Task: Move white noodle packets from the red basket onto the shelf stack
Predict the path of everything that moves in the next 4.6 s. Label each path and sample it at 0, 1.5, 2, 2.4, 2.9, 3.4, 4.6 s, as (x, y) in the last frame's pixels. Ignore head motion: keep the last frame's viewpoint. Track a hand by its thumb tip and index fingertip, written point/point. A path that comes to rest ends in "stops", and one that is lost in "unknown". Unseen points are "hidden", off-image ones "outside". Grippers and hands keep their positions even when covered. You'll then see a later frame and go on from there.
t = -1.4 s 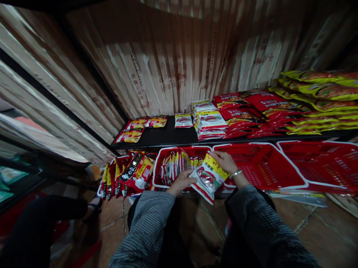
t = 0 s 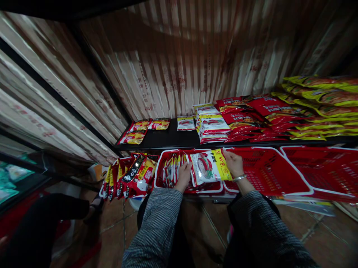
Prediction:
white and yellow noodle packet: (210, 167) (205, 163) (209, 166) (210, 165) (207, 163) (206, 164) (202, 170)
left hand: (191, 162)/(193, 165) (199, 171)/(196, 166) (205, 182)/(202, 173) (205, 181)/(202, 173) (201, 178)/(199, 169) (212, 186)/(208, 179) (197, 168)/(194, 164)
right hand: (223, 150)/(222, 159) (222, 152)/(220, 154) (223, 151)/(221, 153) (227, 151)/(226, 152) (222, 153)/(219, 153) (217, 154)/(217, 154) (209, 162)/(208, 160)

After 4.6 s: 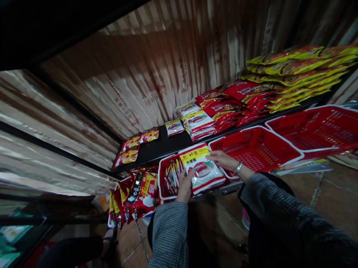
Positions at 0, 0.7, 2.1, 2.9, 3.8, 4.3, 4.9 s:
white and yellow noodle packet: (201, 168) (200, 164) (189, 159) (205, 164) (202, 162) (202, 164) (196, 163)
left hand: (196, 169)/(193, 165) (195, 170)/(189, 164) (192, 167)/(189, 161) (197, 174)/(197, 170) (197, 178)/(194, 174) (204, 182)/(200, 175) (199, 177)/(195, 170)
right hand: (205, 158)/(203, 157) (202, 157)/(202, 156) (193, 172)/(188, 161) (208, 145)/(209, 149) (208, 146)/(207, 147) (206, 148)/(206, 149) (202, 154)/(200, 153)

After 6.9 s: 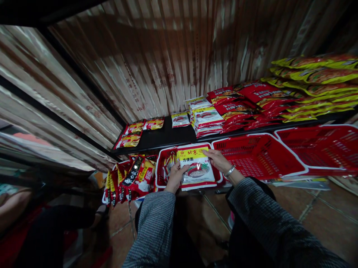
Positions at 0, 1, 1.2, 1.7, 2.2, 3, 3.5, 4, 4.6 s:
white and yellow noodle packet: (196, 166) (188, 165) (189, 165) (189, 163) (186, 157) (176, 117) (178, 116) stops
left hand: (190, 166)/(188, 161) (179, 155)/(179, 156) (179, 153)/(180, 155) (180, 151)/(180, 152) (179, 145)/(180, 148) (173, 125)/(171, 122) (176, 122)/(175, 120) (176, 123)/(174, 121) (177, 127)/(172, 124)
right hand: (201, 152)/(199, 153) (196, 163)/(192, 161) (195, 165)/(192, 163) (195, 166)/(192, 164) (195, 162)/(192, 160) (182, 124)/(182, 123) (183, 121)/(184, 120) (182, 124)/(184, 124) (183, 128)/(185, 127)

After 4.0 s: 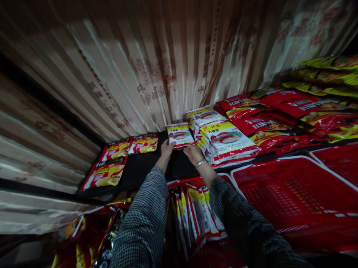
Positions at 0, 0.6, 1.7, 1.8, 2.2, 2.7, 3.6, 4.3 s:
white and yellow noodle packet: hidden hidden hidden hidden (206, 207) (205, 213) (240, 232) outside
left hand: (175, 142)/(172, 138) (178, 147)/(170, 142) (193, 210)/(190, 194) (194, 209)/(190, 194) (208, 210)/(205, 191) (197, 212)/(187, 183) (235, 224)/(224, 206) (265, 260)/(248, 235)

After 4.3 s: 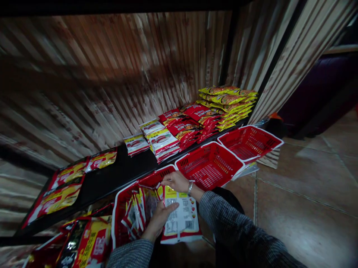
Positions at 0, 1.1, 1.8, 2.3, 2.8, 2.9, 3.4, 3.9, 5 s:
white and yellow noodle packet: (180, 214) (158, 199) (151, 193) (150, 197) (149, 188) (148, 189) (151, 183) (151, 186) (155, 189)
left hand: (179, 203)/(179, 198) (154, 194)/(153, 189) (142, 189)/(144, 186) (130, 191)/(134, 188) (155, 204)/(150, 194) (154, 204)/(149, 195) (150, 200)/(139, 188) (155, 195)/(150, 186) (147, 194)/(146, 189)
right hand: (160, 184)/(161, 186) (164, 182)/(166, 185) (163, 191)/(163, 191) (164, 199)/(161, 197) (165, 192)/(163, 190) (165, 194)/(162, 190) (163, 187)/(162, 183) (157, 202)/(154, 185) (164, 187)/(162, 184)

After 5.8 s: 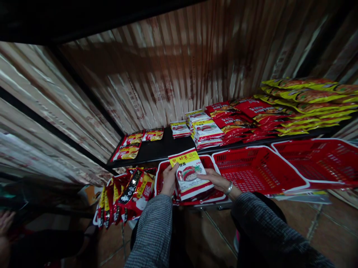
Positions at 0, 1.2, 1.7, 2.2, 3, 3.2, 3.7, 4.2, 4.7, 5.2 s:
white and yellow noodle packet: (190, 173) (189, 168) (191, 166) (195, 168) (193, 165) (193, 163) (193, 164) (189, 164) (185, 154) (181, 148)
left hand: (179, 163)/(179, 163) (183, 166)/(182, 165) (187, 168)/(184, 166) (189, 169)/(187, 167) (194, 179)/(190, 173) (194, 180)/(191, 173) (193, 180)/(189, 175) (189, 177)/(186, 173) (185, 164)/(179, 159) (182, 156)/(178, 153)
right hand: (197, 177)/(192, 174) (198, 173)/(194, 170) (199, 171)/(196, 169) (201, 168)/(198, 167) (198, 166)/(195, 164) (199, 167)/(196, 163) (199, 166)/(195, 164) (194, 167)/(191, 165) (190, 162)/(190, 161) (193, 154)/(194, 152)

